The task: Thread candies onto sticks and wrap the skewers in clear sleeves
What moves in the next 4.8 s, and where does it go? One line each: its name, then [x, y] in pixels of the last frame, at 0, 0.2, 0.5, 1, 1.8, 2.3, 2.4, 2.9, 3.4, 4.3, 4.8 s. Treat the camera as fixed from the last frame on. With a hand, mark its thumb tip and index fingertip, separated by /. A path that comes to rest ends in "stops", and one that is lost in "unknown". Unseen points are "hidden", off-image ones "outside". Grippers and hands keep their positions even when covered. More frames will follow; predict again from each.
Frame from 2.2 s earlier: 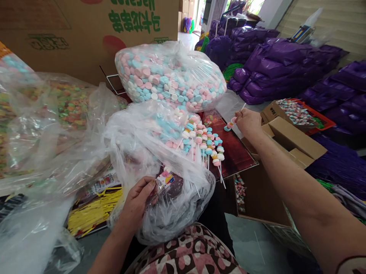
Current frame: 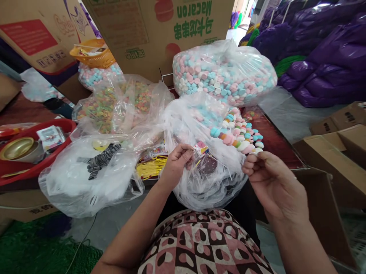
pastel candy skewer: [233, 142] [215, 140] [201, 152] [203, 157] [217, 141] [223, 141] [222, 143] [223, 142] [260, 141] [242, 173] [232, 171]
clear printed candy sleeve: [198, 151] [211, 162] [200, 167] [199, 174] [209, 169] [209, 165] [209, 165] [210, 166] [202, 153] [206, 163] [208, 163]
left hand: [195, 151]/[194, 153] [202, 153]/[205, 155] [203, 152]/[207, 152] [207, 159]/[208, 160] [207, 170]/[207, 165] [206, 169]/[203, 167] [203, 164]/[198, 170] [203, 159]/[200, 169] [189, 147]/[190, 155] [194, 153]/[195, 161] [200, 156]/[196, 164]
right hand: [264, 157]/[260, 154] [243, 162]/[239, 159] [221, 178]/[216, 172] [213, 183]/[207, 184] [220, 164]/[215, 163] [222, 163]/[219, 159] [225, 163]/[221, 159] [225, 163]/[219, 162] [249, 164]/[242, 163] [263, 191]/[255, 181] [255, 184]/[251, 181]

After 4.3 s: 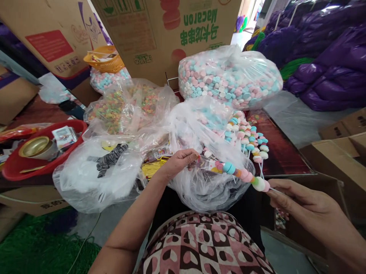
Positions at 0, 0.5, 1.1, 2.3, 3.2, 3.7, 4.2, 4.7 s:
pastel candy skewer: [246, 176] [235, 173] [223, 159] [206, 156] [203, 160] [206, 153] [199, 159] [199, 150]
clear printed candy sleeve: [209, 164] [212, 165] [212, 149] [200, 147] [201, 156] [203, 146] [195, 154] [199, 150]
left hand: [198, 155]/[199, 162] [204, 157]/[200, 166] [192, 144]/[204, 130] [195, 141]/[203, 128] [207, 147]/[211, 153] [217, 162]/[218, 157] [200, 143]/[201, 144] [210, 155]/[213, 154]
right hand: [267, 194]/[259, 184] [259, 187]/[255, 184] [238, 174]/[236, 174] [217, 183]/[212, 186] [214, 180]/[210, 186] [218, 179]/[211, 180] [214, 181]/[210, 186] [213, 181]/[209, 182]

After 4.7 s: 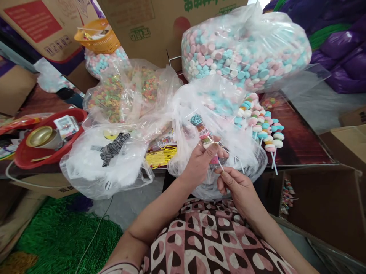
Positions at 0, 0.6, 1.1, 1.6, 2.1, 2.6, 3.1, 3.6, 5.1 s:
pastel candy skewer: [205, 138] [224, 134] [209, 137] [208, 140] [208, 147] [185, 139] [145, 141] [147, 142] [147, 137]
clear printed candy sleeve: [205, 138] [224, 136] [209, 139] [208, 140] [208, 147] [185, 139] [146, 142] [147, 143] [148, 138]
left hand: [219, 143]/[221, 142] [228, 160]/[218, 168] [224, 140]/[225, 134] [219, 149]/[227, 155] [216, 171]/[213, 186] [181, 156]/[182, 163] [148, 147]/[157, 155] [149, 147]/[158, 155] [152, 145]/[160, 149]
right hand: [220, 171]/[215, 172] [223, 169]/[219, 175] [219, 172]/[214, 176] [213, 179]/[216, 189] [194, 157]/[196, 146] [172, 148]/[177, 142] [175, 153]/[175, 156] [176, 151]/[178, 155] [163, 149]/[166, 150]

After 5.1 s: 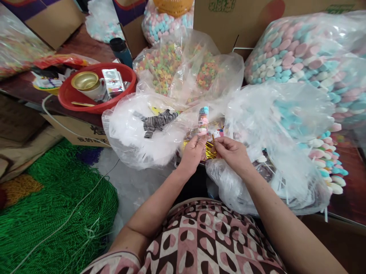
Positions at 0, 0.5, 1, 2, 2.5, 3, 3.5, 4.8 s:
pastel candy skewer: [203, 123] [197, 117] [194, 116] [227, 125] [244, 130] [261, 139] [255, 132] [254, 173]
clear printed candy sleeve: [203, 124] [197, 118] [194, 118] [226, 127] [244, 132] [260, 140] [254, 133] [254, 170]
gold twist tie: [213, 139] [209, 143] [208, 143] [230, 144] [236, 145] [247, 154] [245, 145] [256, 147]
left hand: [208, 134]/[209, 140] [203, 129]/[203, 135] [201, 126]/[200, 133] unknown
right hand: [213, 142]/[212, 144] [211, 145]/[208, 146] [211, 147]/[206, 148] [233, 146]/[229, 150] [238, 147]/[235, 150] [248, 152]/[242, 154] [247, 146]/[242, 150] [263, 144]/[255, 149]

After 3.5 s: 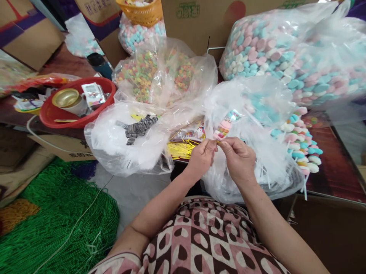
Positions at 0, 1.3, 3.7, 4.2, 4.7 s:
pastel candy skewer: [225, 127] [220, 165] hidden hidden hidden
clear printed candy sleeve: [225, 128] [220, 163] hidden hidden hidden
clear printed candy sleeve: hidden hidden [199, 131] [197, 130] [243, 143]
left hand: [217, 138]/[214, 151] [216, 134]/[219, 157] [200, 137]/[202, 140] [195, 127]/[196, 132] [234, 146]/[232, 146]

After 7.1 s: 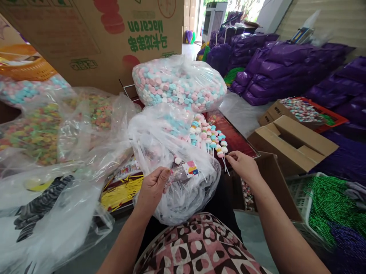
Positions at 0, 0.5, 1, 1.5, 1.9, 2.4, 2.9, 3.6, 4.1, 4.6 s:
clear printed candy sleeve: [183, 171] [179, 173] [175, 171] [174, 172] [174, 172] [175, 172] [175, 173] [175, 172] [173, 171] [167, 171]
pastel candy skewer: [223, 142] [223, 142] [232, 142] [232, 135] [229, 134] [228, 133] [227, 133] [225, 129] [227, 132] [240, 135]
left hand: [169, 170]/[169, 179] [165, 171]/[165, 180] [163, 170]/[163, 180] [163, 171]/[163, 181] [163, 172]/[164, 181] [164, 172]/[163, 182] [164, 172]/[164, 182] [166, 172]/[165, 182] [161, 170]/[163, 179] [152, 169]/[159, 172]
right hand: [228, 155]/[228, 156] [228, 154]/[228, 155] [243, 150]/[244, 151] [245, 136]/[247, 137] [241, 131]/[243, 134] [240, 130]/[242, 130] [238, 128]/[239, 129] [230, 121]/[233, 120] [235, 125]/[236, 126] [250, 143]/[251, 146]

